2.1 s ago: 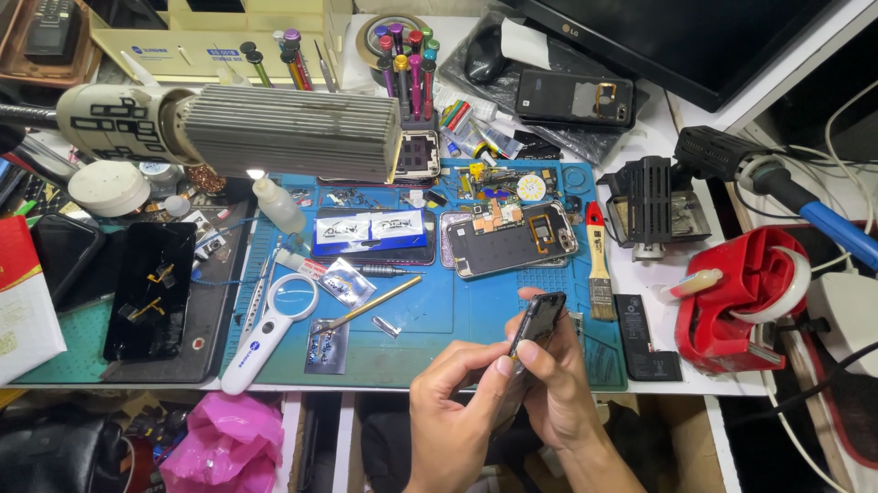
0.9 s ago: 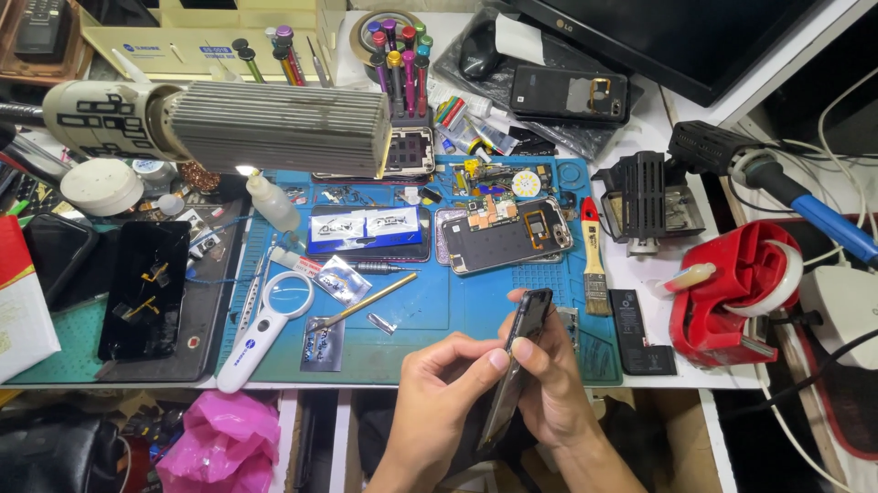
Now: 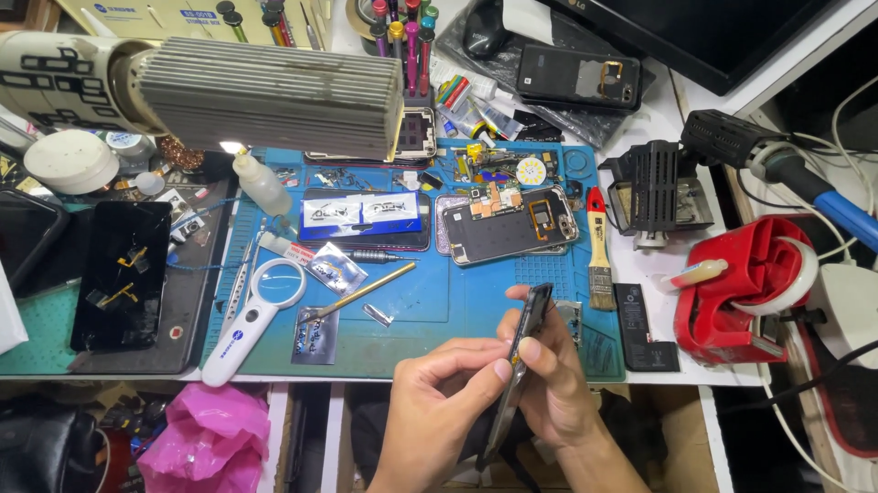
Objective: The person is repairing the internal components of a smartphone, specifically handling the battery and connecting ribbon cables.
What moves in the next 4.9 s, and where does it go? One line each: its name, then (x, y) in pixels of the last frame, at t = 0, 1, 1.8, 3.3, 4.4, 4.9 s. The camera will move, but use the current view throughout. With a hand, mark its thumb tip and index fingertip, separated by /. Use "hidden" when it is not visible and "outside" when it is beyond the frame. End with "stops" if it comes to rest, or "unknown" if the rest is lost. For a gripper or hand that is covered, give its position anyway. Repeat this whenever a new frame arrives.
left hand: (508, 368)/(514, 361) (502, 374)/(509, 372) (504, 382)/(511, 380) (493, 359)/(499, 362) stops
right hand: (524, 342)/(512, 295) (519, 354)/(517, 296) (524, 366)/(522, 296) (509, 344)/(516, 308) stops

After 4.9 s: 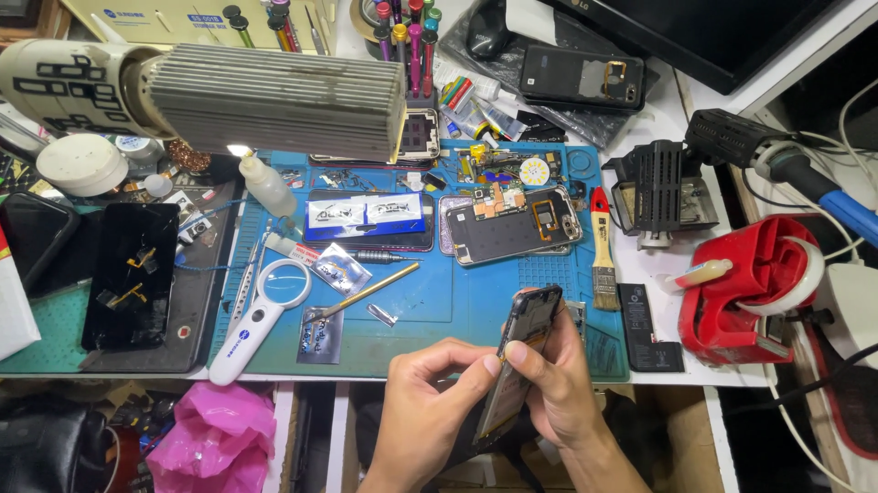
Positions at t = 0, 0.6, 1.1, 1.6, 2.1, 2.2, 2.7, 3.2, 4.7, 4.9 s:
opened smartphone with exposed battery: (517, 363) (518, 367) (516, 369) (509, 377) (506, 381) stops
left hand: (496, 360)/(505, 364) (500, 366)/(510, 362) (503, 365)/(505, 367) (498, 371)/(507, 372) (493, 373)/(501, 367) (492, 370)/(498, 361) (489, 368)/(494, 376) (490, 370)/(495, 377) (491, 379)/(497, 380) (491, 381)/(498, 381)
right hand: (512, 346)/(521, 309) (521, 346)/(520, 302) (515, 344)/(519, 308) (517, 346)/(495, 309) stops

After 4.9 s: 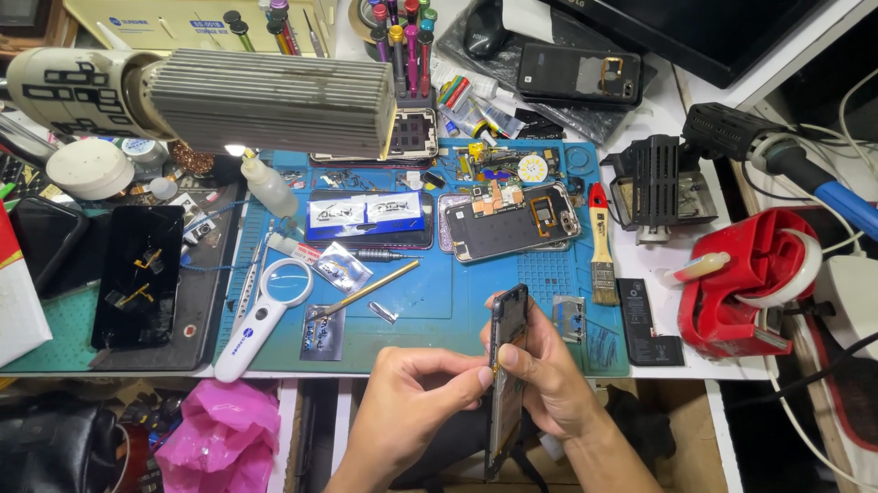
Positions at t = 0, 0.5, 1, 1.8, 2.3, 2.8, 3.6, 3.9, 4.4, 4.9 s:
opened smartphone with exposed battery: (506, 377) (506, 376) (507, 355) (464, 341) (488, 333) (518, 343) (509, 355) stops
left hand: (489, 373)/(496, 373) (489, 373)/(494, 375) (496, 388)/(488, 332) (426, 346)/(442, 320) (461, 356)/(463, 329) (506, 379)/(510, 345) (488, 360)/(500, 335) (486, 360)/(496, 352) (485, 363)/(491, 363) (487, 366)/(490, 364)
right hand: (503, 350)/(491, 306) (501, 352)/(492, 306) (507, 320)/(505, 291) (542, 406)/(476, 300) (519, 354)/(494, 287) (523, 352)/(502, 291) (517, 353)/(493, 299) (500, 360)/(489, 302) (493, 368)/(488, 305) (491, 366)/(500, 301)

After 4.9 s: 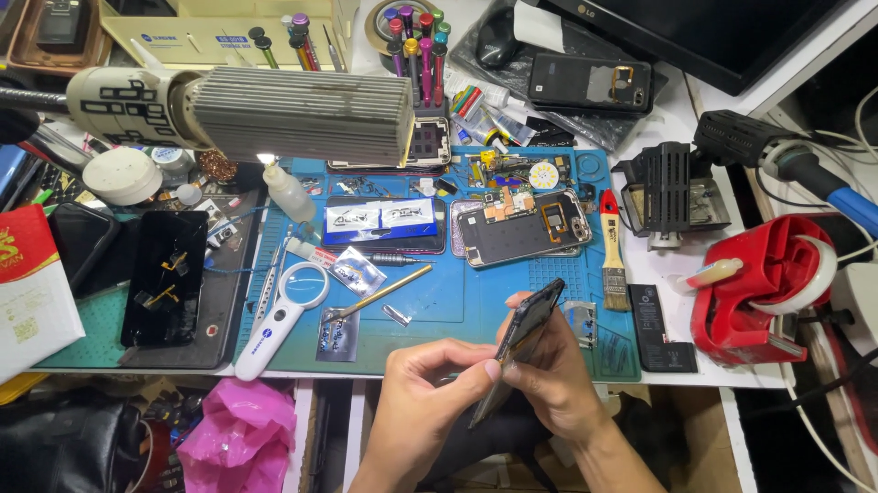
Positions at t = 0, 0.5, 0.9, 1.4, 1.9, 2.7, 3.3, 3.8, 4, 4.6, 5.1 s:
opened smartphone with exposed battery: (514, 353) (516, 355) (514, 355) (511, 363) (515, 351) (517, 352) (519, 352) (514, 360) (511, 364) (510, 363) (508, 373)
left hand: (498, 367)/(501, 365) (494, 372)/(497, 370) (493, 369)/(498, 370) (499, 371)/(508, 355) (508, 364)/(511, 347) (508, 365)/(511, 354) (506, 367)/(509, 358) (498, 373)/(508, 358) (498, 368)/(508, 364) (497, 363)/(504, 362) (498, 370)/(502, 375)
right hand: (501, 367)/(511, 304) (496, 371)/(511, 314) (498, 372)/(507, 312) (516, 365)/(490, 310) (516, 360)/(503, 301) (515, 361)/(508, 300) (510, 365)/(511, 301) (516, 366)/(497, 308) (514, 363)/(491, 312) (510, 366)/(492, 311) (509, 374)/(485, 318)

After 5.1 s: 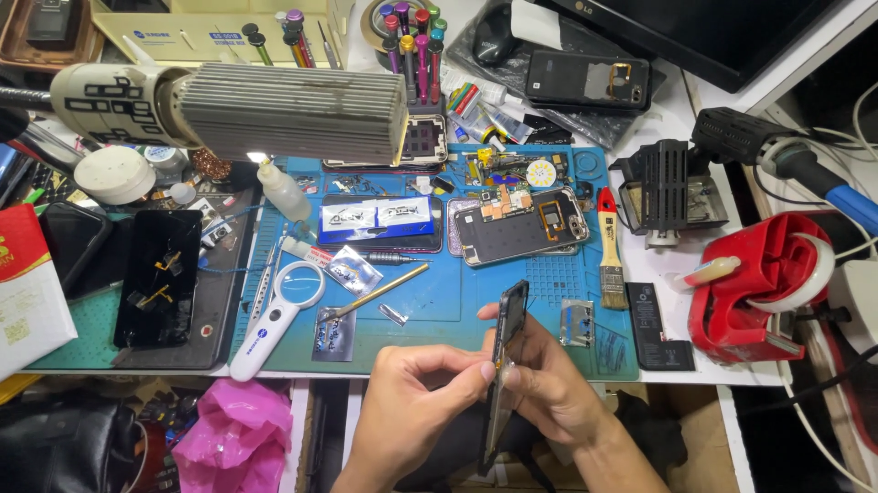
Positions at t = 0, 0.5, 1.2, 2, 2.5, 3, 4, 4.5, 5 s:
left hand: (493, 369)/(497, 375) (489, 374)/(495, 379) (484, 371)/(492, 377) (480, 373)/(480, 380) (479, 373)/(478, 380) (483, 371)/(488, 381) stops
right hand: (504, 374)/(480, 317) (500, 375)/(478, 320) (497, 377)/(475, 322) (491, 385)/(469, 327) (487, 384)/(468, 328) (495, 377)/(470, 327) (489, 378)/(476, 326) stops

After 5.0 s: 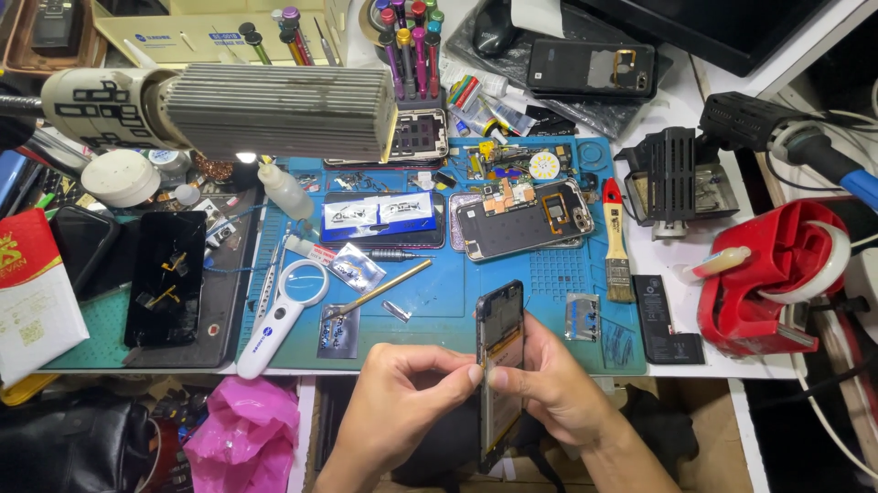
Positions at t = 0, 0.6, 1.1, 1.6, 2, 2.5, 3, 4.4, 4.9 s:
opened smartphone with exposed battery: (501, 370) (508, 352) (517, 340) (526, 335) (516, 342) (513, 346) stops
left hand: (480, 372)/(486, 375) (485, 380)/(487, 339) (512, 351)/(492, 316) (493, 324)/(496, 304) (503, 326)/(502, 320) (496, 331)/(492, 343) (493, 330)/(485, 341) (501, 328)/(505, 332) (498, 324)/(498, 346)
right hand: (489, 375)/(477, 321) (503, 347)/(490, 305) (512, 326)/(507, 293) (524, 319)/(521, 292) (513, 329)/(517, 294) (499, 338)/(508, 296) (495, 339)/(506, 294) (515, 325)/(514, 306) (509, 331)/(511, 307)

